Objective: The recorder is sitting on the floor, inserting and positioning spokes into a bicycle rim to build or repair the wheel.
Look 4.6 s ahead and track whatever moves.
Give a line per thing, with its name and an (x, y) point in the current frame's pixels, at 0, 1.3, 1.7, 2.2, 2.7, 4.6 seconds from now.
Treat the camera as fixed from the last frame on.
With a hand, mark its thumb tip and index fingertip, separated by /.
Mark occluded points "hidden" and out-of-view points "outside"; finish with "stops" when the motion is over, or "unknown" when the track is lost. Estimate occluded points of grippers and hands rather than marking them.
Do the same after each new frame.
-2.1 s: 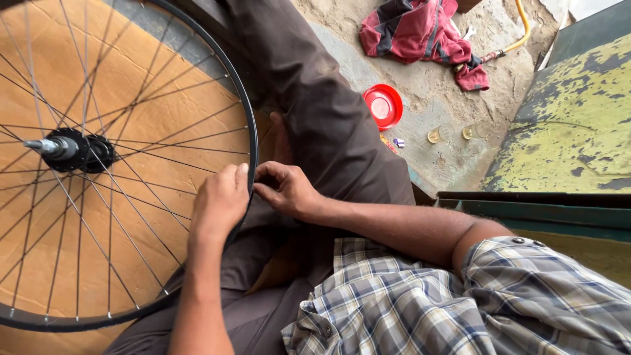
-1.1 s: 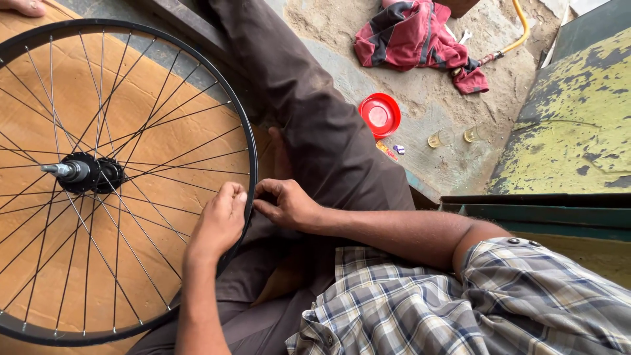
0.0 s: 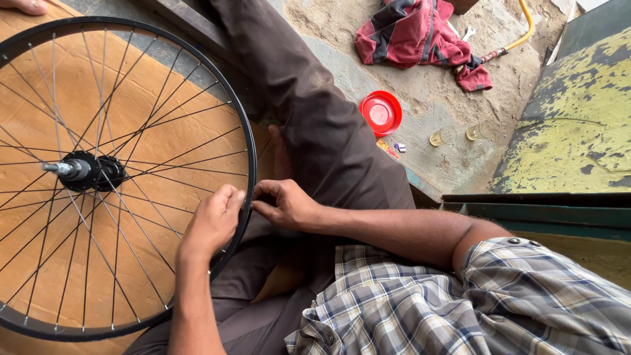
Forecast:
black spoked bicycle wheel: (94, 173) (91, 172) (90, 173) (88, 165) (84, 160) (75, 150)
wooden toolbox with tools: (463, 5) (463, 5) (463, 5) (463, 5) (463, 5) outside
left hand: (241, 191)/(237, 199) (238, 193)/(238, 197) (238, 193)/(235, 203) (238, 194)/(239, 206) (230, 199)/(235, 206) (217, 212)/(221, 211)
right hand: (252, 207)/(252, 200) (250, 210)/(249, 204) (249, 213)/(249, 207) (269, 206)/(264, 196) (355, 45)/(369, 26) outside/(427, 5)

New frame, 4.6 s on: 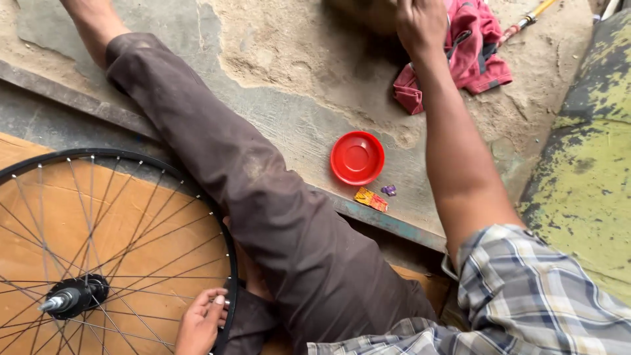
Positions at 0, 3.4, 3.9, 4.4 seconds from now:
black spoked bicycle wheel: (81, 295) (82, 283) (73, 286) (78, 282)
wooden toolbox with tools: (370, 10) hidden (357, 73) (357, 73)

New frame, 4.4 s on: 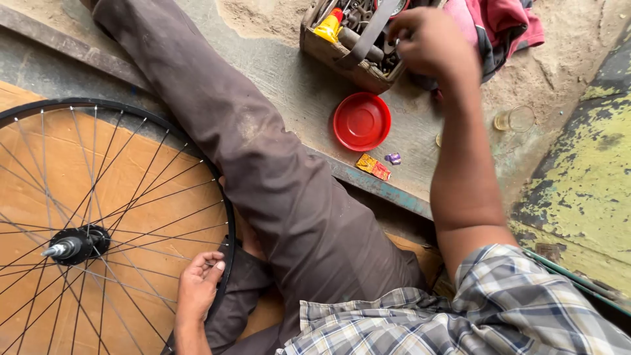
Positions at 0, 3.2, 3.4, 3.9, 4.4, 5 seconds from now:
black spoked bicycle wheel: (81, 245) (77, 247) (77, 249) (70, 253) stops
right hand: (400, 40)/(391, 34) (340, 44)/(317, 33) (346, 48)/(324, 36) unknown

